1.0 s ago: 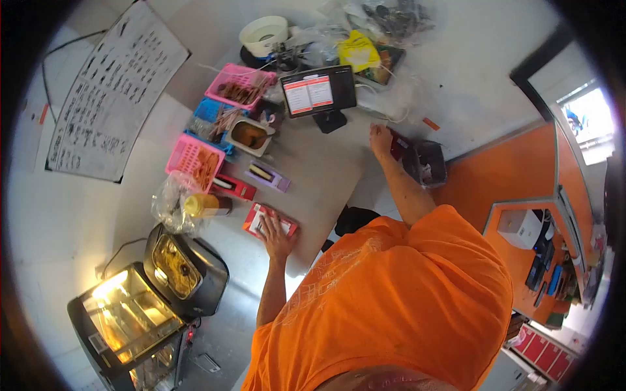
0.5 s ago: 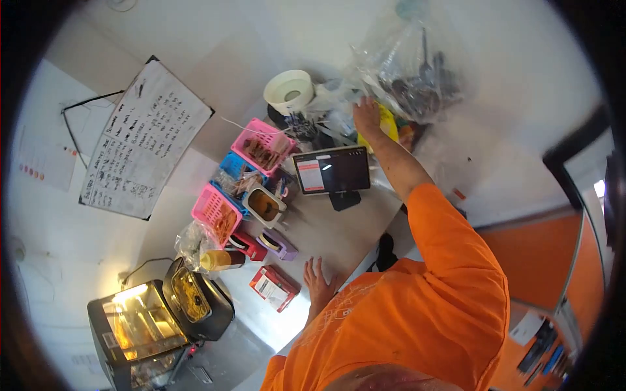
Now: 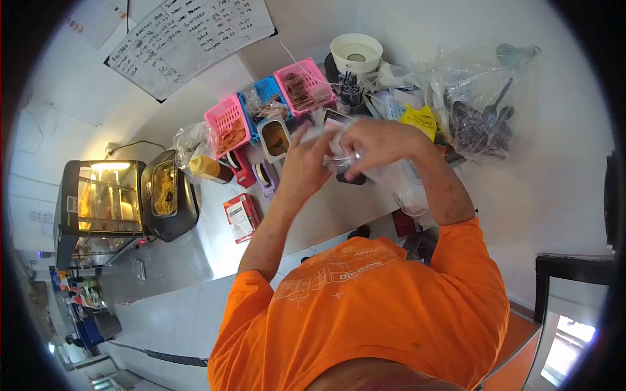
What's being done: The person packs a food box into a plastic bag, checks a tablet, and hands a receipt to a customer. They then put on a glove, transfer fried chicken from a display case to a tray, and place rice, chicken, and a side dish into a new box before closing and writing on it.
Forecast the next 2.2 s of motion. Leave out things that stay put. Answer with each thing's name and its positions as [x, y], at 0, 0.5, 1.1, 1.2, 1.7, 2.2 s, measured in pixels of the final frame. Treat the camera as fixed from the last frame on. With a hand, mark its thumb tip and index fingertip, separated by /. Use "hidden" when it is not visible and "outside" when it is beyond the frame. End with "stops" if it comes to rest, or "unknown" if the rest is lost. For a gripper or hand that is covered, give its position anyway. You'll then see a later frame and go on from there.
clear plastic bag: [377, 168] [277, 227] [238, 249] [231, 250] [246, 251] [266, 252]
left hand: [338, 167]/[334, 140] [270, 236]/[272, 234] [214, 259]/[207, 264] [208, 256]/[202, 263] [213, 256]/[218, 255] [229, 261]/[234, 267]
right hand: [349, 166]/[352, 148] [291, 213]/[304, 209] [274, 240]/[278, 242] [268, 241]/[273, 244] [273, 230]/[276, 238] [299, 223]/[309, 222]

